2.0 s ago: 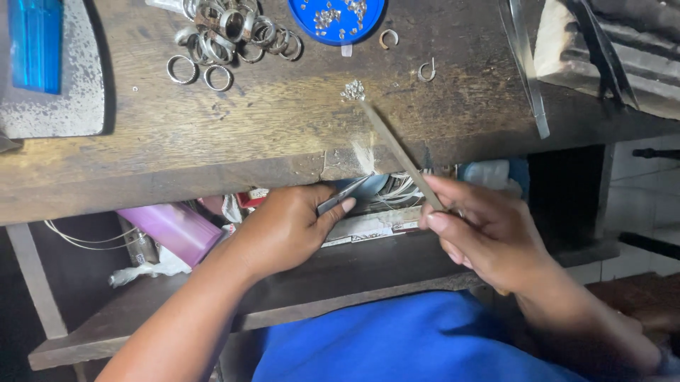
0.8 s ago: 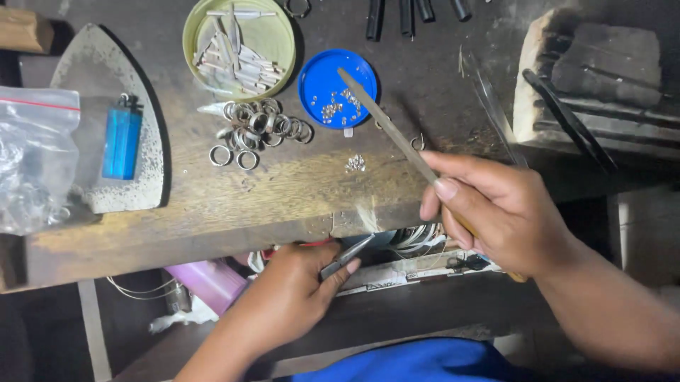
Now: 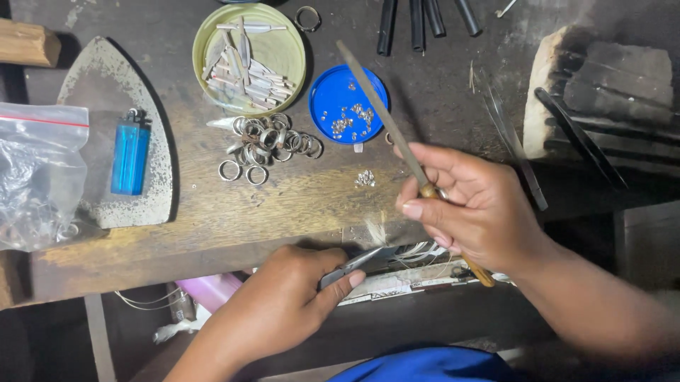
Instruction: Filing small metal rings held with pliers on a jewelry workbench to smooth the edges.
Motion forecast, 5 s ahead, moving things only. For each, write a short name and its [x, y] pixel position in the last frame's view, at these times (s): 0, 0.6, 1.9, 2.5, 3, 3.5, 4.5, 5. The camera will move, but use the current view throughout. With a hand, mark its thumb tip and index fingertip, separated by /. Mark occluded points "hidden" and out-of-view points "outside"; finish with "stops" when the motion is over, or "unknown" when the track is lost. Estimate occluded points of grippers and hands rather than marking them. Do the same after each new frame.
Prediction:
metal file with wooden handle: [415, 168] [410, 147] [413, 160] [436, 136] [442, 136] [441, 134] [473, 260] [467, 263]
steel needle-nose pliers: [342, 272] [340, 277] [370, 298] [377, 295] [380, 287] [379, 287] [383, 322] [391, 312]
left hand: [362, 277]/[330, 294] [356, 284]/[326, 294] [363, 309]/[355, 301] [380, 305]/[367, 296] [374, 298]/[371, 290] [387, 295]/[370, 291] [400, 329]/[392, 328] [393, 328]/[380, 315]
right hand: [410, 214]/[408, 145] [394, 164]/[400, 110] [408, 179]/[413, 139] [413, 166]/[419, 111] [419, 161]/[426, 106] [418, 158]/[425, 102] [448, 285]/[432, 217] [438, 292]/[434, 225]

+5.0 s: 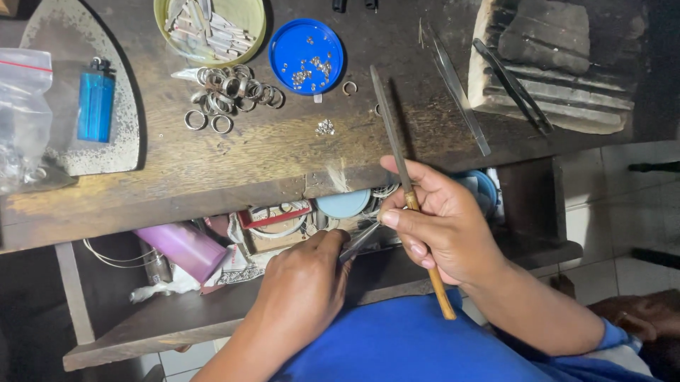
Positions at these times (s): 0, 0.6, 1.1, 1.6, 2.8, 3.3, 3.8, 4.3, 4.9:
metal file with wooden handle: [409, 192] [410, 182] [399, 185] [396, 184] [400, 207] [415, 240] [398, 234] [401, 227] [403, 234]
steel needle-nose pliers: [350, 249] [346, 250] [344, 256] [345, 261] [314, 223] [326, 218] stops
left hand: [351, 262]/[339, 253] [346, 259]/[334, 261] [362, 262]/[345, 278] [363, 270]/[349, 277] [329, 226]/[304, 248] [340, 220]/[319, 243] [340, 220]/[318, 242] stops
right hand: [384, 218]/[382, 163] [393, 206]/[388, 157] [381, 234]/[381, 176] [382, 236]/[384, 178] [400, 221]/[388, 182] [423, 245]/[404, 216] [406, 240]/[386, 213] [411, 231]/[389, 211] [413, 241]/[394, 220]

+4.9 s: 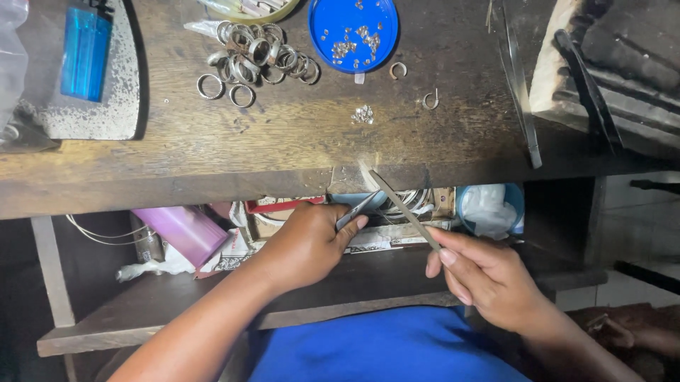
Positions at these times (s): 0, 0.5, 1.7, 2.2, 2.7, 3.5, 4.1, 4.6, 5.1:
metal file with wooden handle: [437, 247] [433, 247] [412, 223] [411, 220] [410, 213] [407, 214] [405, 210] [445, 251] [432, 248]
steel needle-nose pliers: [348, 215] [349, 216] [347, 216] [346, 216] [360, 247] [359, 251] [357, 249] [345, 215] [345, 216]
left hand: [361, 217]/[340, 245] [365, 221]/[344, 245] [360, 219]/[338, 245] [358, 220]/[335, 246] [370, 255]/[340, 271] [373, 259]/[348, 273] [372, 252]/[345, 270] [361, 219]/[338, 237] [357, 218]/[336, 243]
right hand: [447, 257]/[428, 230] [444, 260]/[426, 228] [419, 227]/[400, 204] [421, 225]/[402, 202] [402, 248]/[401, 202] [400, 251]/[403, 204] [399, 243]/[399, 194] [455, 258]/[436, 224] [441, 254]/[421, 231]

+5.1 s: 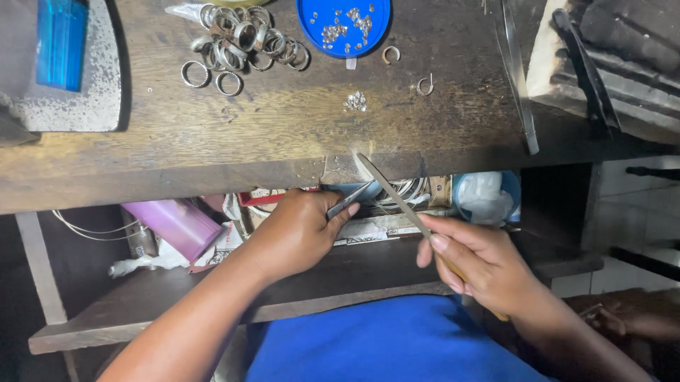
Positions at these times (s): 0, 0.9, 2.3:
metal file with wooden handle: [429, 236] [417, 216] [395, 203]
steel needle-nose pliers: [341, 205] [340, 205] [350, 238]
left hand: [353, 206]/[332, 232] [353, 204]/[334, 230] [367, 251]/[344, 252]
right hand: [438, 241]/[418, 218] [426, 221]/[404, 199] [393, 237]/[398, 189]

